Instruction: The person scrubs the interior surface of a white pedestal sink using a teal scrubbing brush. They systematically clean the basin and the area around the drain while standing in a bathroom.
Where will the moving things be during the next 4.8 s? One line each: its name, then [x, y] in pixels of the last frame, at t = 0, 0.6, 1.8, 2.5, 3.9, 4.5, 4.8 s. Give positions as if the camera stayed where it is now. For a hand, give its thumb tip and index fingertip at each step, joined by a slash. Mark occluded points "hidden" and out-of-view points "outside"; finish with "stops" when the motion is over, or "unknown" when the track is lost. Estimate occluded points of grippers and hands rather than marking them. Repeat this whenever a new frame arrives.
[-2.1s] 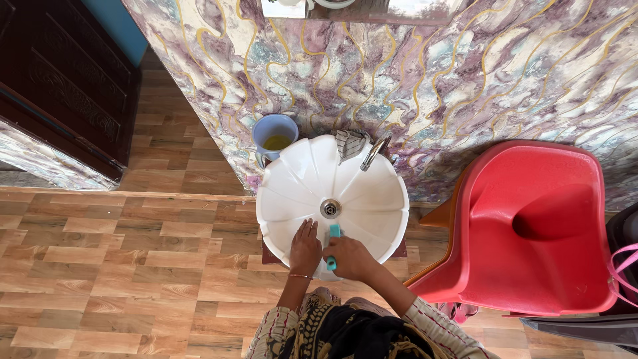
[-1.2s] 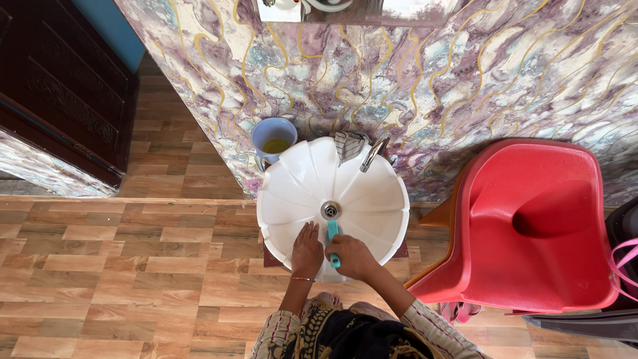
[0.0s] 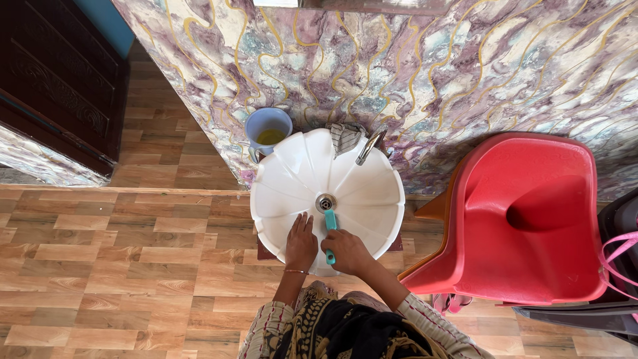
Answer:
teal scrubbing brush: [330, 236] [329, 237] [333, 243] [328, 237] [314, 245] [315, 239] [314, 248]
right hand: [334, 256]/[329, 253] [331, 254]/[326, 253] [336, 258]/[333, 260] [330, 254]/[326, 253] [314, 261]/[309, 258] [314, 256]/[309, 251] [314, 262]/[309, 262]

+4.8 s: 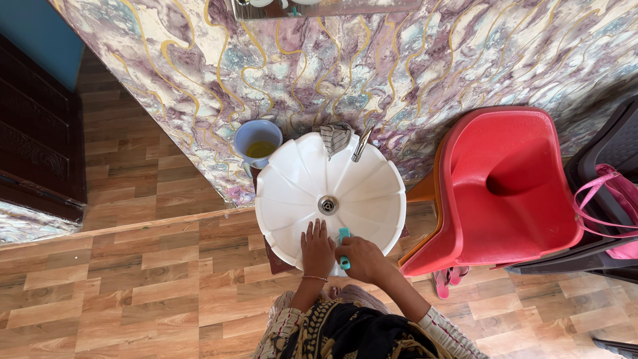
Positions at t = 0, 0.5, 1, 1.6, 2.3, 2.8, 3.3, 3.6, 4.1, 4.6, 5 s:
teal scrubbing brush: [344, 248] [344, 243] [339, 234] [341, 238] [341, 231] [339, 231] [343, 238] [346, 237] [349, 228] [359, 232] [357, 230]
right hand: [347, 262]/[343, 263] [350, 258]/[344, 257] [344, 252]/[336, 247] [347, 252]/[341, 250] [345, 245]/[340, 244] [344, 249]/[335, 246] [347, 257]/[340, 252] [351, 259]/[344, 253] [353, 246]/[347, 243] [362, 249]/[357, 246] [362, 249]/[355, 246]

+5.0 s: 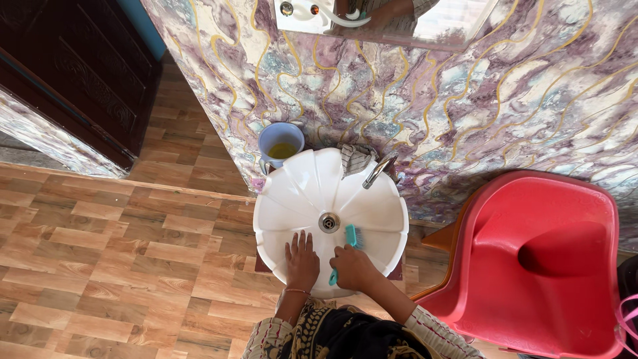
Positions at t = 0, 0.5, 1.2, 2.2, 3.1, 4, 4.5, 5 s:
teal scrubbing brush: [344, 254] [342, 254] [338, 247] [333, 257] [331, 265] [332, 268] [333, 270] [327, 266]
right hand: [341, 274]/[336, 269] [343, 274]/[337, 270] [338, 267]/[333, 263] [337, 275]/[331, 273] [336, 283]/[330, 281] [337, 286]/[331, 284] [337, 288]/[332, 285] [332, 285]/[324, 281]

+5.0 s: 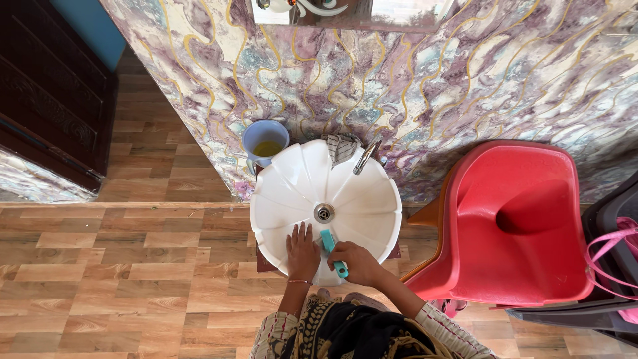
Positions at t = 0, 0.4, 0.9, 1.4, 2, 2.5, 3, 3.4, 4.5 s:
teal scrubbing brush: [334, 253] [328, 255] [321, 253] [320, 245] [320, 234] [319, 239] [319, 245] [319, 236] [320, 248]
right hand: [342, 270]/[334, 268] [336, 273]/[328, 269] [326, 270]/[319, 267] [325, 263]/[317, 259] [320, 247]/[315, 244] [319, 254]/[314, 250] [320, 260]/[315, 255] [319, 252]/[312, 248] [322, 264]/[316, 260]

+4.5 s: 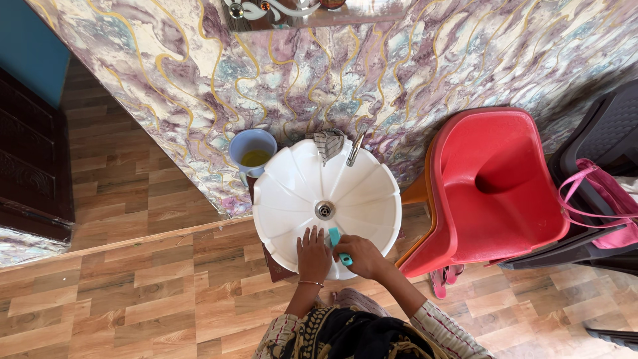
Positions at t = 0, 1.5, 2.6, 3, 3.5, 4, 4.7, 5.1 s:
teal scrubbing brush: [340, 246] [336, 237] [345, 227] [342, 224] [339, 220] [337, 227] [324, 220] [332, 225]
right hand: [347, 261]/[340, 259] [341, 255]/[335, 253] [352, 245]/[347, 242] [353, 240]/[344, 238] [353, 236]/[341, 233] [348, 238]/[337, 236] [345, 238]/[328, 230] [354, 245]/[336, 237]

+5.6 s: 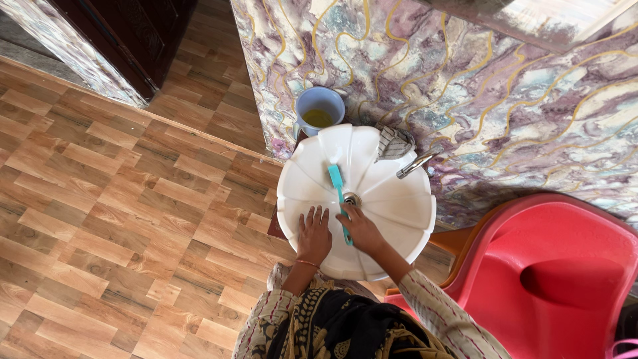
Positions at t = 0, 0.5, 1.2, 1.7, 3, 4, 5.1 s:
teal scrubbing brush: [341, 203] [342, 201] [339, 186] [353, 184] [345, 217] [331, 224] [340, 220]
right hand: [349, 230]/[338, 216] [349, 230]/[338, 214] [342, 214]/[333, 198] [352, 209]/[346, 195] [344, 243]/[338, 230] [340, 248]/[329, 237] [346, 240]/[337, 233]

